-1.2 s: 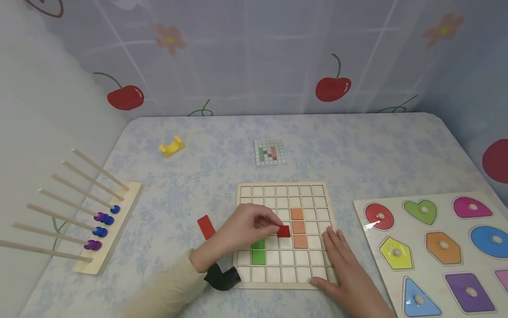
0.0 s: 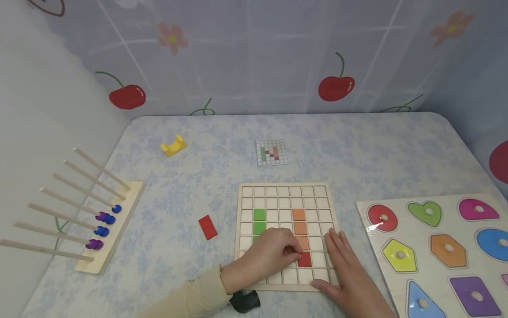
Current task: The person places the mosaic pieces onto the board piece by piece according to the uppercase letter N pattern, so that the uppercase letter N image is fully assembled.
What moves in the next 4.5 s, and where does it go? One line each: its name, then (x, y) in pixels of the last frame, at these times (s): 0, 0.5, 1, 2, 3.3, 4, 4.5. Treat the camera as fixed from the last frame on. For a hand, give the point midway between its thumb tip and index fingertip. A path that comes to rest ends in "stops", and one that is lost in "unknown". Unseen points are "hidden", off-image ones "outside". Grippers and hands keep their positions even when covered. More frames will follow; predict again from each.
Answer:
red square mosaic tile: (206, 222) (206, 222) (206, 222) (204, 225) (287, 232) (288, 243) (287, 243)
left hand: (304, 256) (259, 222) (204, 221) (209, 226) (289, 230) (289, 240) (237, 221)

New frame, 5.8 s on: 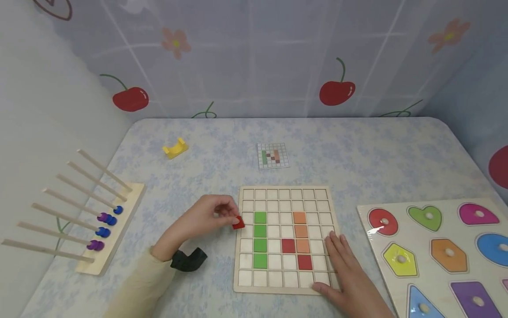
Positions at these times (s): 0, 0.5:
red square mosaic tile: (238, 223) (273, 228)
left hand: (240, 222) (279, 224)

